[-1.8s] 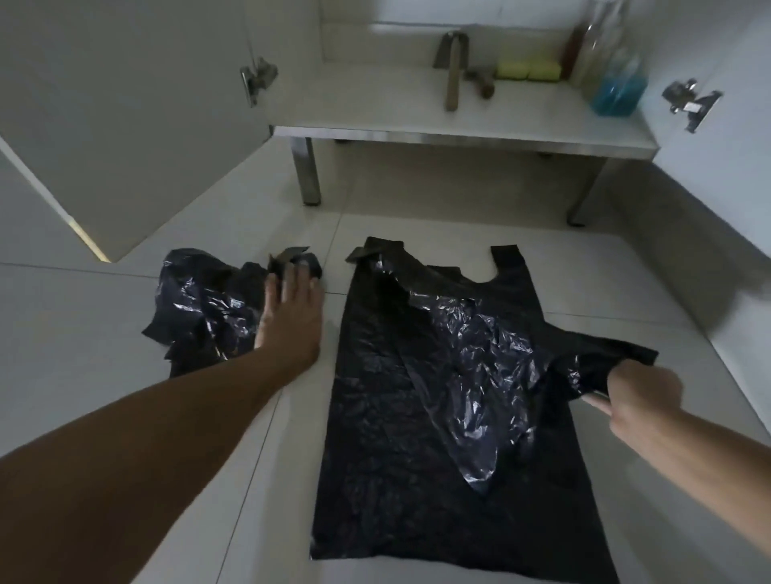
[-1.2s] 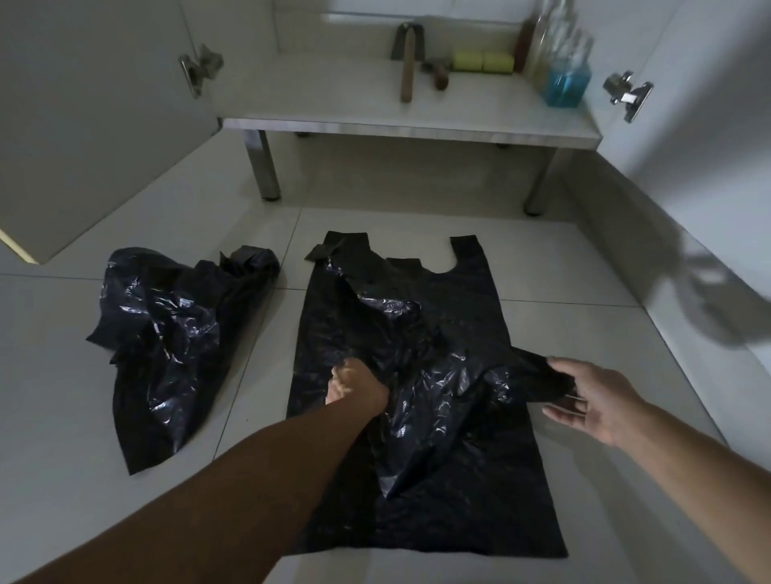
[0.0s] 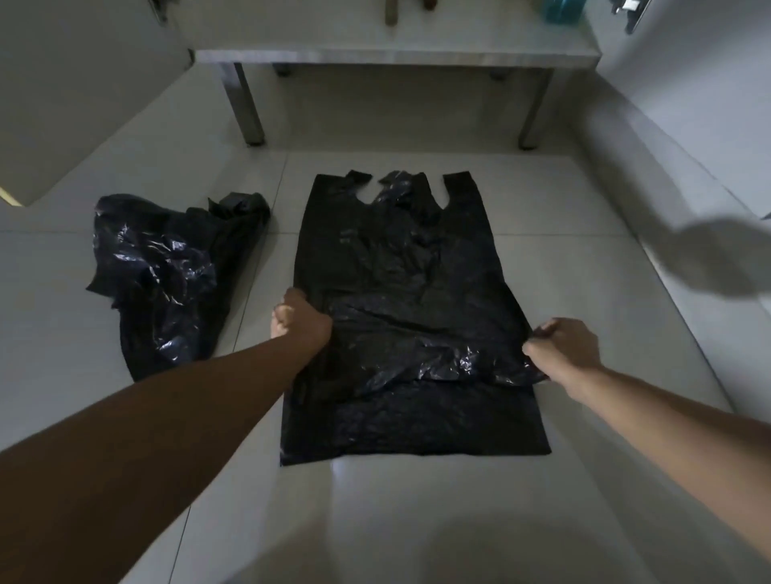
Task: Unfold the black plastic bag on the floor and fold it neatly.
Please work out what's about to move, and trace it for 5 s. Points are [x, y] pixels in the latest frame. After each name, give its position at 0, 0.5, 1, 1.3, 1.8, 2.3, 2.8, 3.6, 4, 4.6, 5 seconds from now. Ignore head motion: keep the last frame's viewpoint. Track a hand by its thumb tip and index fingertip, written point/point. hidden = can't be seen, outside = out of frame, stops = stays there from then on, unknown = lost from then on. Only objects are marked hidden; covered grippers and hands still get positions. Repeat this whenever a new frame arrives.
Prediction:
black plastic bag: [407, 301] [408, 318] [405, 318] [405, 328] [409, 327] [408, 320] [407, 313] [405, 316] [405, 316] [403, 311] [398, 301]
left hand: [325, 315]/[301, 298] [335, 366]/[293, 356] [309, 417]/[304, 403] [311, 443]/[302, 423] [331, 395]/[314, 349] [386, 369]/[353, 320] [381, 360]/[351, 313] [372, 322]/[342, 283] [366, 280]/[336, 249] [350, 257]/[322, 229] [344, 257]/[311, 230]
right hand: [529, 353]/[527, 349] [512, 404]/[518, 370] [518, 406]/[521, 377] [522, 428]/[530, 398] [502, 406]/[527, 388] [480, 321]/[499, 316] [473, 293]/[491, 299] [478, 277]/[492, 280] [472, 234]/[487, 242] [478, 222]/[492, 221] [406, 202]/[417, 183]

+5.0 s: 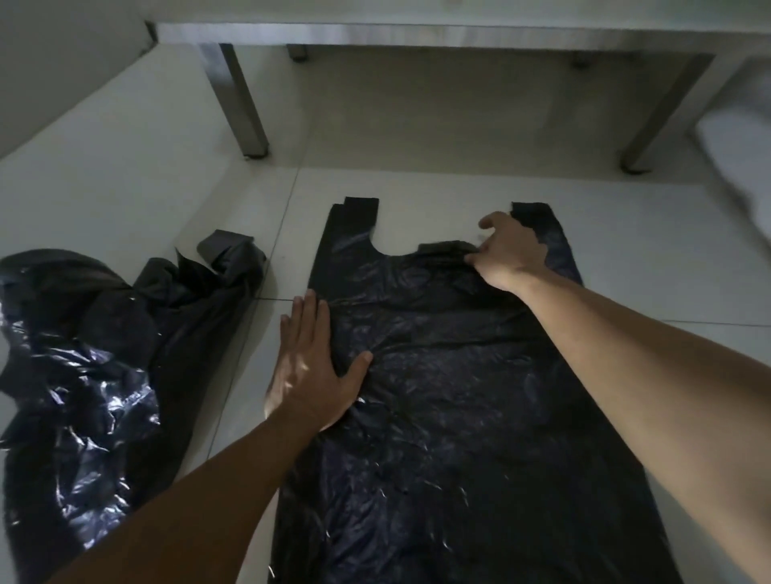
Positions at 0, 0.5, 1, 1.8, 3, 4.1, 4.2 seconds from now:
black plastic bag: [448, 415] [438, 397] [443, 395] [451, 432] [458, 484] [465, 499] [463, 493]
left hand: [369, 350]/[323, 296] [355, 352]/[327, 306] [358, 356]/[331, 309] [366, 360]/[330, 299] outside/[404, 531] outside/[419, 577] outside/[419, 575]
right hand: [465, 254]/[480, 224] [346, 264]/[353, 231] [410, 283]/[426, 246] [523, 352]/[547, 298] outside/[543, 509] outside/[486, 570] outside/[494, 575]

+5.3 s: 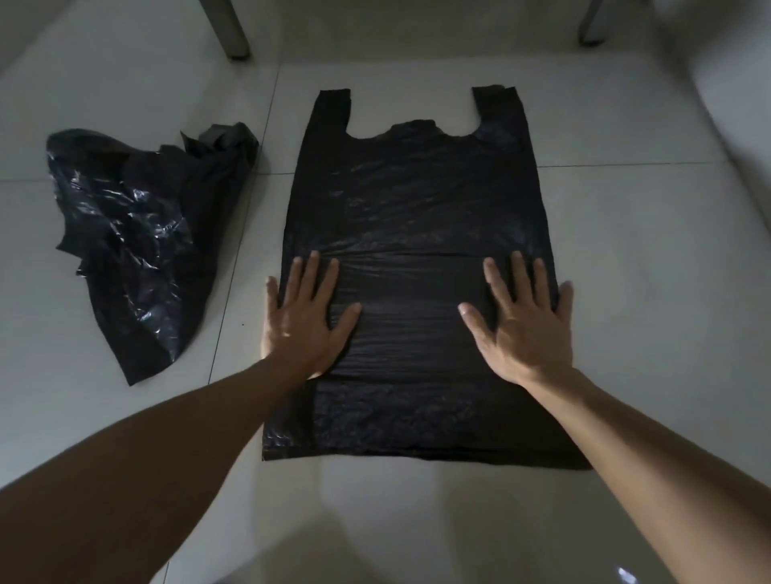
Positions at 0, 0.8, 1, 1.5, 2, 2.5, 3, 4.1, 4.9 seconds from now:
black plastic bag: [418, 283] [417, 287] [418, 289] [420, 270] [417, 268] [414, 265] [420, 266] [416, 286] [419, 280]
left hand: [355, 303]/[332, 257] [359, 238]/[338, 199] [376, 219]/[359, 177] [350, 176]/[323, 146] [322, 172]/[298, 134] [344, 174]/[324, 136] [353, 178]/[322, 139] [344, 158]/[312, 125] [395, 366]/[374, 299]
right hand: [467, 303]/[492, 258] [460, 223]/[480, 189] [449, 208]/[465, 171] [443, 176]/[451, 145] [435, 180]/[448, 147] [401, 171]/[414, 137] [469, 143]/[497, 115] [465, 188]/[487, 153] [458, 348]/[472, 296]

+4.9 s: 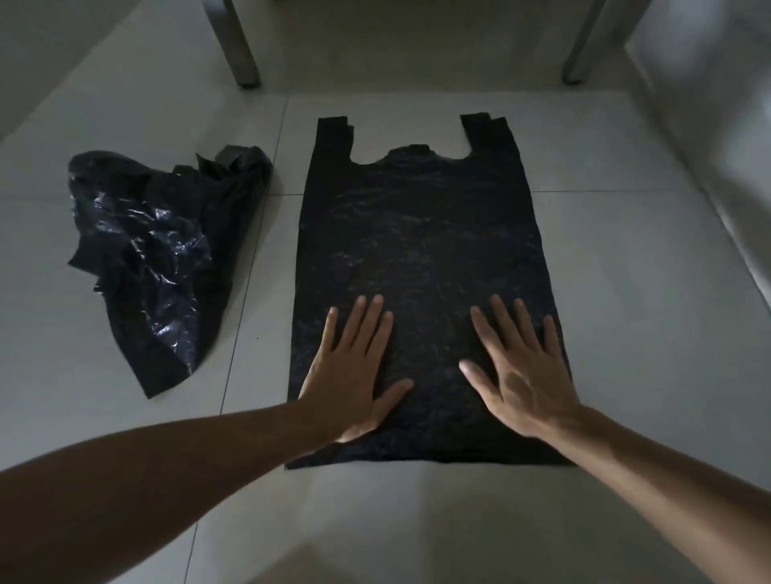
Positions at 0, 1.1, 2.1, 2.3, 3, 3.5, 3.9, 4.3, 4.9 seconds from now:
black plastic bag: [424, 295] [418, 314] [418, 314] [418, 314] [418, 314] [418, 314] [418, 314] [418, 314] hidden
black plastic bag: hidden hidden hidden hidden [308, 202] [350, 203] [413, 228] [428, 243] [423, 308]
crumpled black plastic bag: [159, 253] [180, 259] [213, 259] [244, 274] [263, 306] [228, 257] [155, 245] [154, 252] [154, 252]
left hand: [408, 376]/[385, 313] [88, 277]/[95, 271] [108, 244]/[109, 225] [186, 278]/[209, 265] [279, 221]/[217, 184] [151, 206]/[149, 197] [72, 228]/[37, 170] [349, 264]/[356, 279] [347, 385]/[355, 297]
right hand: [466, 358]/[476, 310] [197, 213]/[199, 178] [275, 189]/[284, 202] [244, 102]/[275, 192] [404, 205]/[386, 209] [440, 193]/[431, 197] [550, 236]/[535, 227] [559, 242]/[558, 260] [508, 301]/[539, 267]

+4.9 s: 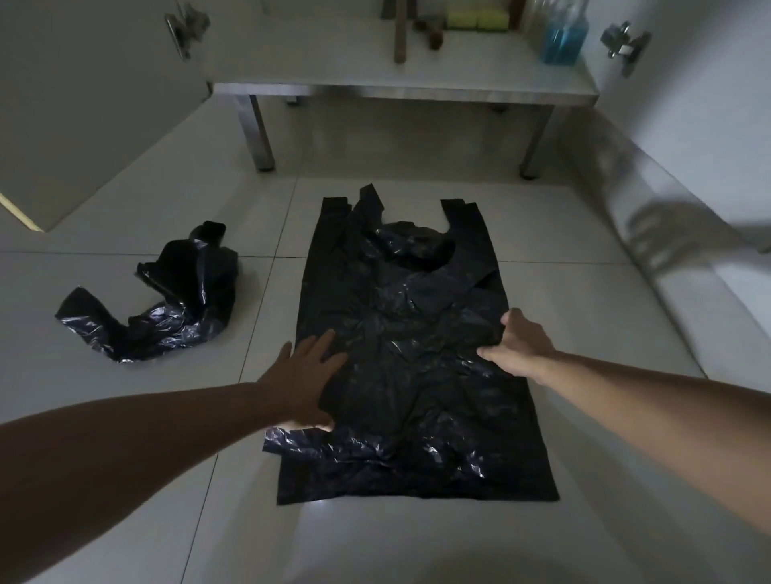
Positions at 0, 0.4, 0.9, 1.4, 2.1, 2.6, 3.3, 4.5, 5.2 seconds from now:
left hand: [339, 424]/[348, 344] [353, 434]/[350, 348] [347, 468]/[346, 369] [364, 448]/[351, 364] [374, 415]/[346, 354] [374, 418]/[343, 356] [375, 418]/[345, 351] [334, 382]/[296, 348] [373, 349]/[352, 311]
right hand: [479, 351]/[504, 322] [498, 329]/[506, 299] [460, 409]/[455, 373] [461, 488]/[444, 439] [452, 377]/[449, 337] [415, 332]/[417, 304] [456, 341]/[471, 312] [453, 413]/[452, 370] [446, 265]/[454, 241]

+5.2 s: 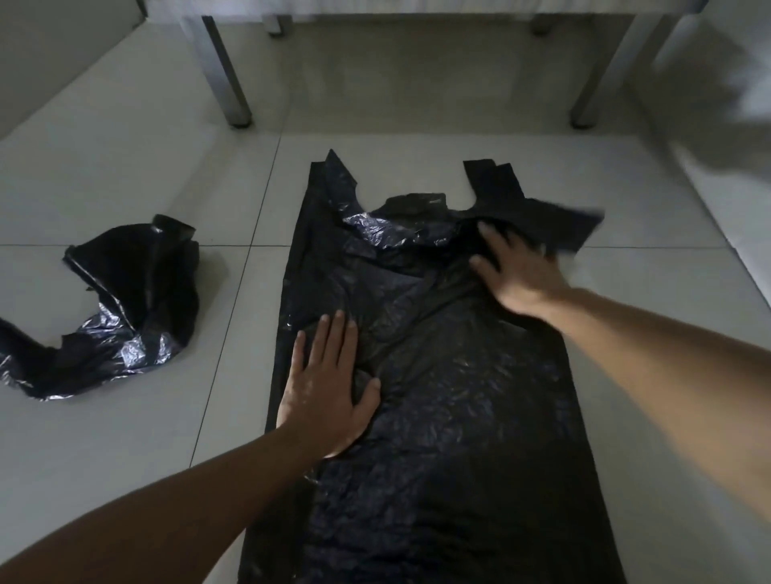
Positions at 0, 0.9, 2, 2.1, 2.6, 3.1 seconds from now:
black plastic bag: [422, 385] [417, 337] [412, 319] [412, 320] [421, 328] [420, 327]
left hand: [375, 377]/[348, 322] [375, 252]/[358, 222] [277, 133]/[293, 125] [298, 163]/[307, 140] [402, 271]/[349, 231] [395, 269]/[348, 230]
right hand: [474, 256]/[484, 221] [458, 258]/[477, 238] [456, 257]/[477, 236] [457, 258]/[478, 237] [458, 246]/[481, 235] [438, 236]/[448, 207]

